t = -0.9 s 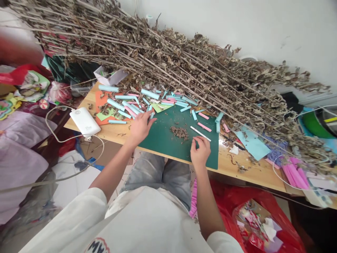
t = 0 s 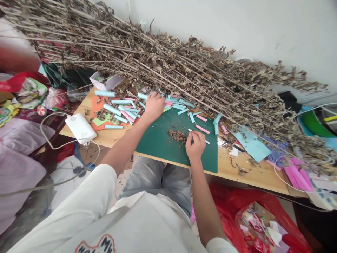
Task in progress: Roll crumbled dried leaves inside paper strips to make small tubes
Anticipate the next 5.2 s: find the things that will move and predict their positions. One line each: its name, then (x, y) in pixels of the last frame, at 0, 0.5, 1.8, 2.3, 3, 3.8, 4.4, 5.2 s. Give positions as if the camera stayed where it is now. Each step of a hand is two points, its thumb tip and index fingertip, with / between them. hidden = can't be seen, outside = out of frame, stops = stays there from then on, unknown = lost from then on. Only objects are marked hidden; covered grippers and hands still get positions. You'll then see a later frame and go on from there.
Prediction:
pink paper tube: hidden hidden (166, 143) (163, 136) (168, 135) stops
left hand: (166, 103)/(166, 102) (165, 102)/(167, 103) (168, 143)/(171, 140) (165, 139)/(167, 136) (170, 137)/(172, 135) stops
right hand: (191, 135)/(188, 133) (190, 135)/(187, 135) (165, 141)/(164, 140) (173, 135)/(172, 129) (183, 132)/(182, 131) (184, 134)/(185, 134) (185, 132)/(185, 133) (173, 138)/(169, 138)

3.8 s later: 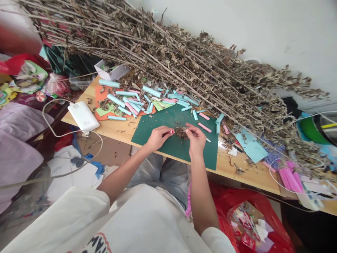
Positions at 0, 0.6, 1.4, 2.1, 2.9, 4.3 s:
right hand: (187, 129)/(188, 130) (188, 128)/(188, 129) (177, 133)/(172, 133) (174, 135)/(175, 129) (172, 137)/(172, 133) (182, 122)/(179, 124)

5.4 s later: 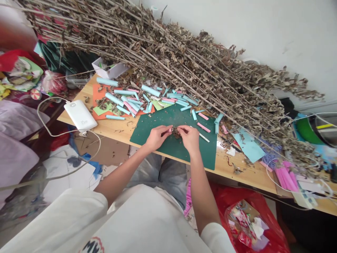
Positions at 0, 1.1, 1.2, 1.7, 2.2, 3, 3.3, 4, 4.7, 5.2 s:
right hand: (179, 128)/(176, 129) (177, 129)/(176, 127) (175, 130)/(174, 129) (174, 133)/(171, 129) (175, 131)/(172, 129) (175, 132)/(172, 130) (176, 136)/(176, 132) (174, 132)/(171, 131) (180, 130)/(179, 129) (174, 134)/(172, 129)

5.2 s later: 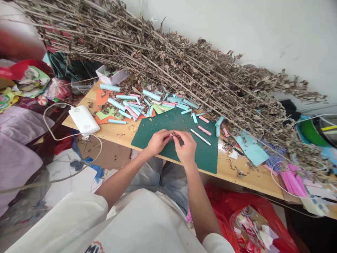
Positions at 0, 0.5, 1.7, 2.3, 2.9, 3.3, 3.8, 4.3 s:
left hand: (172, 137)/(176, 132) (172, 136)/(175, 132) (171, 137)/(172, 138) stops
right hand: (175, 137)/(173, 133) (181, 136)/(181, 133) (174, 135)/(171, 136) (174, 136)/(172, 136) (175, 137)/(171, 135) (179, 134)/(177, 133) (176, 137)/(173, 136) (184, 133)/(183, 132)

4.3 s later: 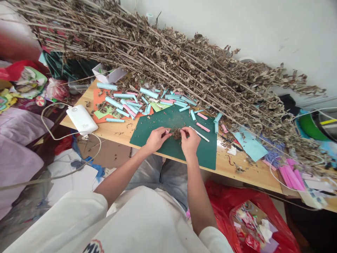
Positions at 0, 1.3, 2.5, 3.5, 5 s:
right hand: (182, 130)/(180, 130) (171, 136)/(167, 134) (171, 134)/(170, 134) (172, 134)/(171, 133) (171, 136)/(167, 136)

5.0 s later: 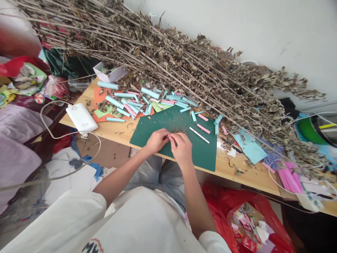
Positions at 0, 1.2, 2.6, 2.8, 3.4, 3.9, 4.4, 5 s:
thin white stick: (200, 135) (200, 135) (200, 133) (190, 136) (177, 133) (182, 130) (177, 135) (181, 135)
right hand: (172, 137)/(168, 136) (172, 138)/(168, 137) (199, 132)/(200, 130) (192, 135)/(194, 134) (177, 134)/(176, 134) (182, 131)/(182, 131) (179, 135)/(178, 135) (182, 135)/(182, 136)

